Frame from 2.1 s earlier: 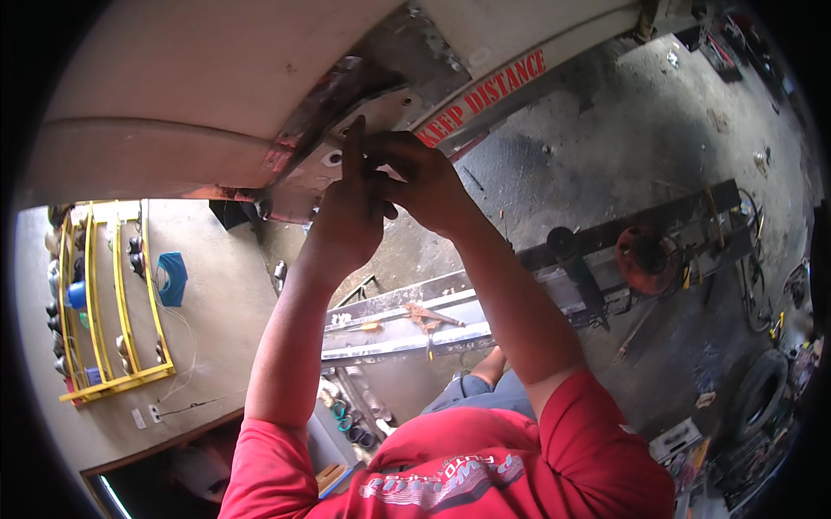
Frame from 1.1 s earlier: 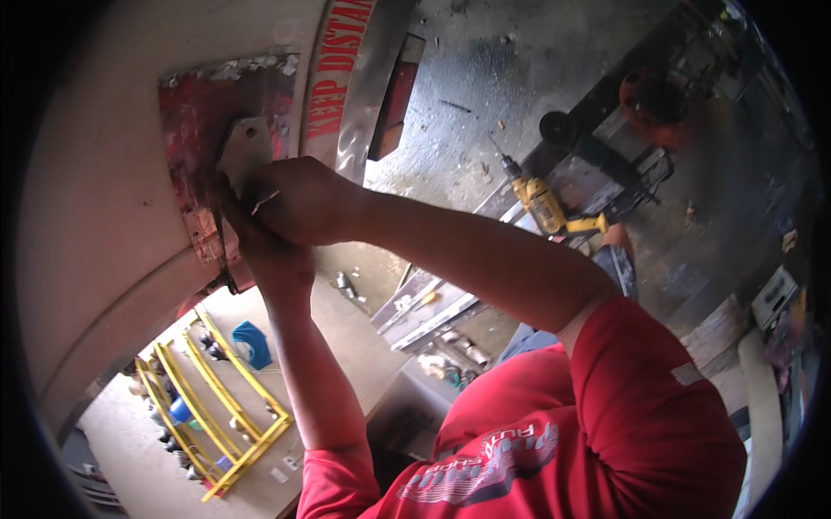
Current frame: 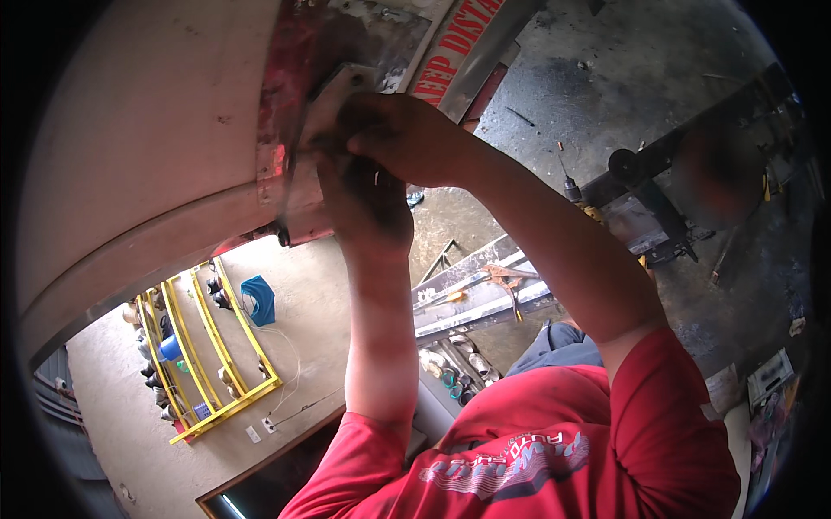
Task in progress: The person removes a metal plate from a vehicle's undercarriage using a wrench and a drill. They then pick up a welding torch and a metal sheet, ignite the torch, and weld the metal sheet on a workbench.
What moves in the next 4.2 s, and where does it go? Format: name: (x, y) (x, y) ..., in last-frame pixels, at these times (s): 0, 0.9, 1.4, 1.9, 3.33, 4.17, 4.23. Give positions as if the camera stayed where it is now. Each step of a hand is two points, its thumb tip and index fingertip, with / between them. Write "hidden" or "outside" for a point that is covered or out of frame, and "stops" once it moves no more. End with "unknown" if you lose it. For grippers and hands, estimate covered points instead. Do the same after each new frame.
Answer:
long metal door hinge strap: (318, 149) (320, 142) (321, 139) (327, 136) (331, 139) (335, 160) (341, 160)
left hand: (316, 156)/(358, 123) (296, 134)/(349, 96) (299, 132)/(345, 92) (347, 119)/(343, 121) (364, 99)/(364, 128) (378, 100)/(375, 131) (383, 104)/(378, 131)
right hand: (353, 146)/(345, 123) (391, 110)/(389, 97) (364, 85)/(372, 76) (356, 84)/(378, 63) (384, 85)/(391, 81) (396, 87)/(410, 102) (398, 84)/(416, 98)

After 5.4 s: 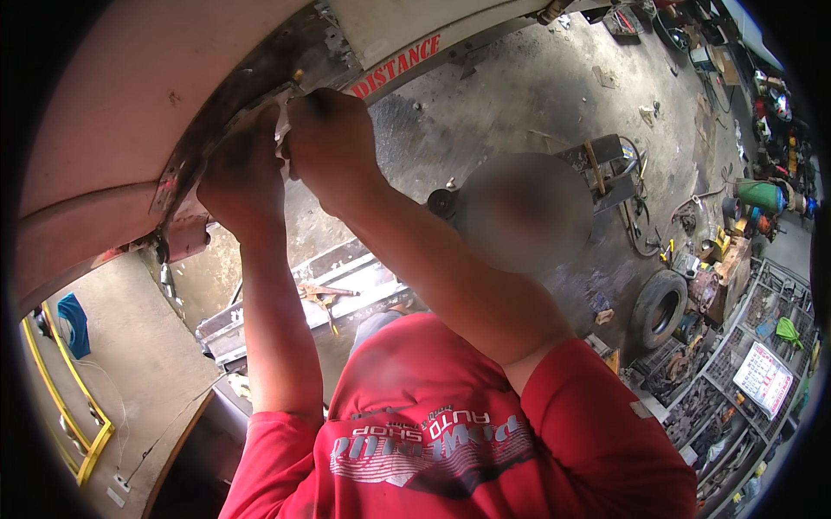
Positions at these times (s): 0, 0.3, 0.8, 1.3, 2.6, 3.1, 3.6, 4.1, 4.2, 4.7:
long metal door hinge strap: (221, 149) (222, 151) (223, 150) (220, 152) (214, 170) (223, 164) (214, 172) (214, 172) (214, 170) (222, 162)
left hand: (272, 119)/(266, 118) (270, 111)/(261, 124) (270, 108)/(260, 126) (249, 112)/(250, 99) (248, 87)/(284, 55) (256, 90)/(289, 59) (248, 92)/(281, 60) (251, 95)/(283, 61) (247, 88)/(279, 55) (248, 86)/(284, 56)
right hand: (294, 109)/(297, 126) (295, 115)/(293, 126) (294, 102)/(294, 121) (285, 108)/(284, 122) (233, 161)/(244, 148) (236, 161)/(243, 143) (232, 163)/(241, 146) (233, 162)/(242, 141) (232, 163)/(242, 141) (240, 167)/(249, 146)

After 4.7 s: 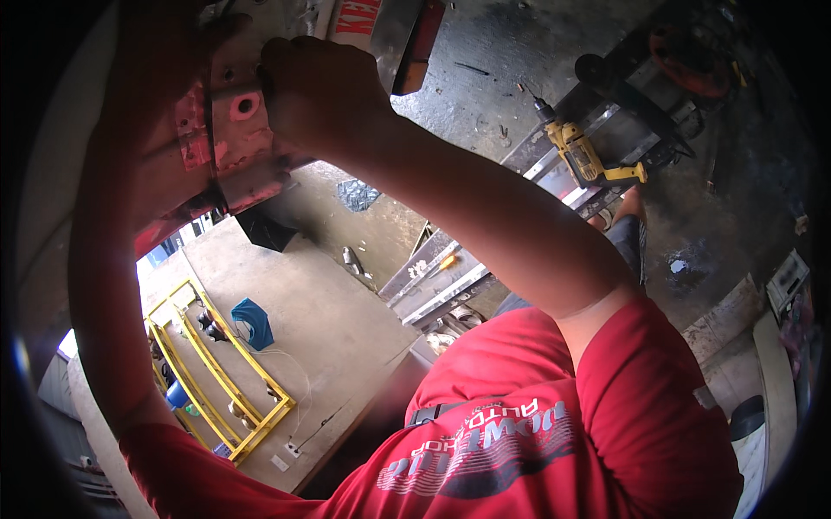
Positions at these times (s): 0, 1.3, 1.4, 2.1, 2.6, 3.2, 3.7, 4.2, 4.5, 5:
long metal door hinge strap: (244, 106) (237, 132) (237, 133) (235, 132) (234, 132) (233, 131) (243, 119) (237, 125) (251, 124) (267, 166)
right hand: (274, 101)/(274, 79) (233, 101)/(221, 75) (235, 101)/(223, 75) (240, 104)/(229, 76) (242, 103)/(230, 72) (239, 100)/(222, 89) (330, 72)/(346, 60) (565, 134)/(573, 135) (571, 93)/(576, 109) (521, 103)/(521, 114)

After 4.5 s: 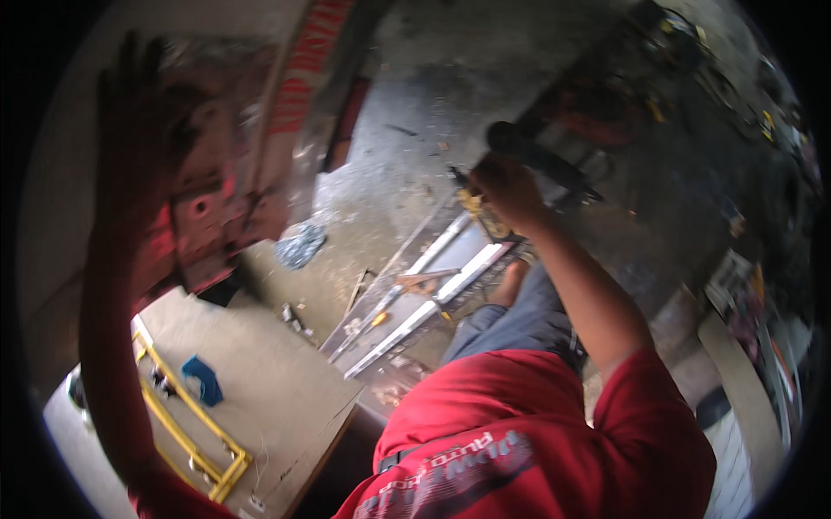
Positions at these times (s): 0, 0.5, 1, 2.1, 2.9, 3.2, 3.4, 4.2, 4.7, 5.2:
rectangular metal plate with drilled holes: (208, 117) (208, 117) (208, 117) (208, 117) (208, 117) (208, 117) (207, 149) (230, 138) (218, 142) (311, 198)
long metal door hinge strap: (201, 208) (222, 260) (255, 324) (264, 322) stops
thin silver metal pin: hidden hidden hidden (504, 273) hidden hidden hidden (273, 7) (389, 66) (496, 151)
left hand: (170, 121)/(189, 89) (234, 172)/(237, 135) (348, 395)/(347, 379) (391, 373)/(366, 354) (351, 282)/(316, 274) (282, 216)/(279, 214) (264, 176)/(274, 163) (227, 165)/(254, 141) (234, 173)/(240, 150) (339, 263)/(325, 238)
right hand: (471, 172)/(477, 184) (425, 187)/(427, 196) (448, 222)/(451, 231) (499, 279)/(503, 282) (457, 192)/(457, 190) (236, 61)/(255, 71) (181, 56)/(207, 60) (284, 3)/(264, 13) (263, 56)/(266, 62) (508, 140)/(532, 153)

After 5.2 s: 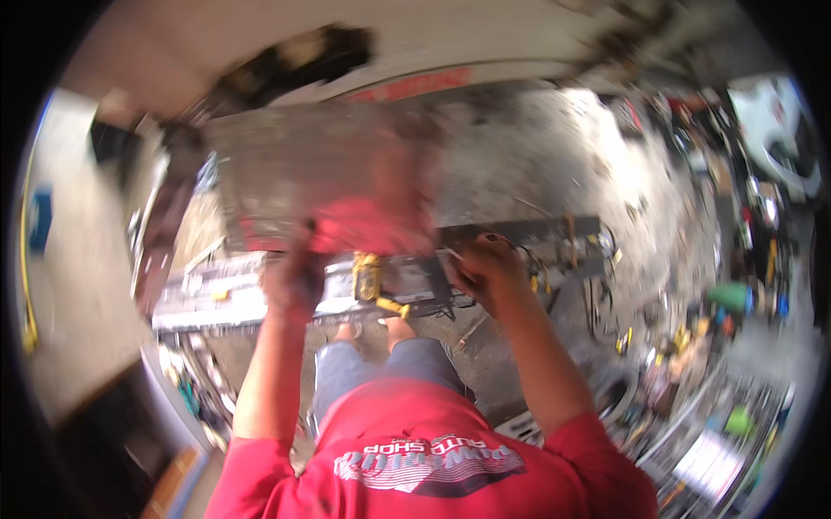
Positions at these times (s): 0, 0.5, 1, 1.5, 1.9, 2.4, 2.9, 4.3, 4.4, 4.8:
rectangular metal plate with drilled holes: (327, 179) (344, 373) (286, 440) (297, 443) (293, 447) (290, 448) (290, 449) (269, 458) (264, 441) (267, 379)
thin silver metal pin: (451, 253) (417, 352) (391, 425) (361, 450) hidden hidden hidden (409, 269) hidden hidden
left hand: (299, 235)/(299, 209) (317, 416)/(322, 380) (282, 475)/(278, 446) (288, 479)/(286, 453) (285, 481)/(281, 453) (274, 478)/(275, 448) (274, 477)/(274, 448) (266, 472)/(262, 472) (257, 456)/(253, 454) (256, 399)/(255, 397)
right hand: (462, 253)/(467, 268) (484, 375)/(490, 379) (390, 421)/(400, 421) (350, 440)/(347, 431) (339, 452)/(341, 452) (325, 450)/(329, 451) (322, 453)/(328, 454) (413, 283)/(417, 267) (419, 313)/(423, 306) (444, 439)/(449, 438)

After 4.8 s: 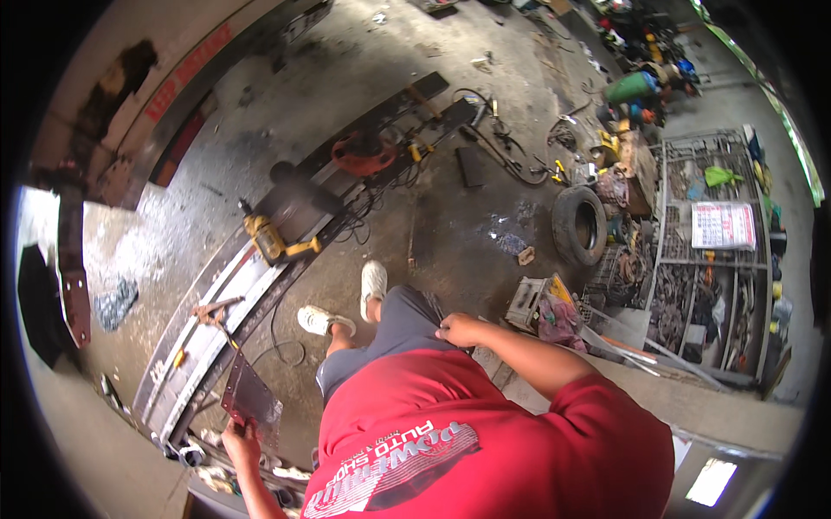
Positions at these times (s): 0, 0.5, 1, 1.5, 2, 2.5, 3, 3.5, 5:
rectangular metal plate with drilled holes: (252, 400) (394, 265) (547, 256) (548, 215) (538, 150) (495, 127) (427, 100) (429, 90) (429, 88)
brass welding torch with hose: (496, 117) (496, 117) (496, 117) (496, 117) (496, 117) (496, 117) (496, 117) (492, 116) (547, 71)
left hand: (250, 422)/(248, 419) (377, 295)/(372, 289) (438, 319)/(429, 329) (519, 279)/(515, 289) (527, 215)/(516, 218) (479, 115)/(468, 123) (412, 83)/(394, 88) (417, 82)/(404, 81) (408, 165)/(398, 162)
right hand: (435, 335)/(442, 333) (472, 297)/(466, 271) (567, 265)/(561, 264) (570, 221)/(560, 220) (562, 157)/(552, 155) (526, 132)/(509, 139) (509, 130)/(508, 132) (480, 119)/(483, 121) (551, 87)/(539, 71)

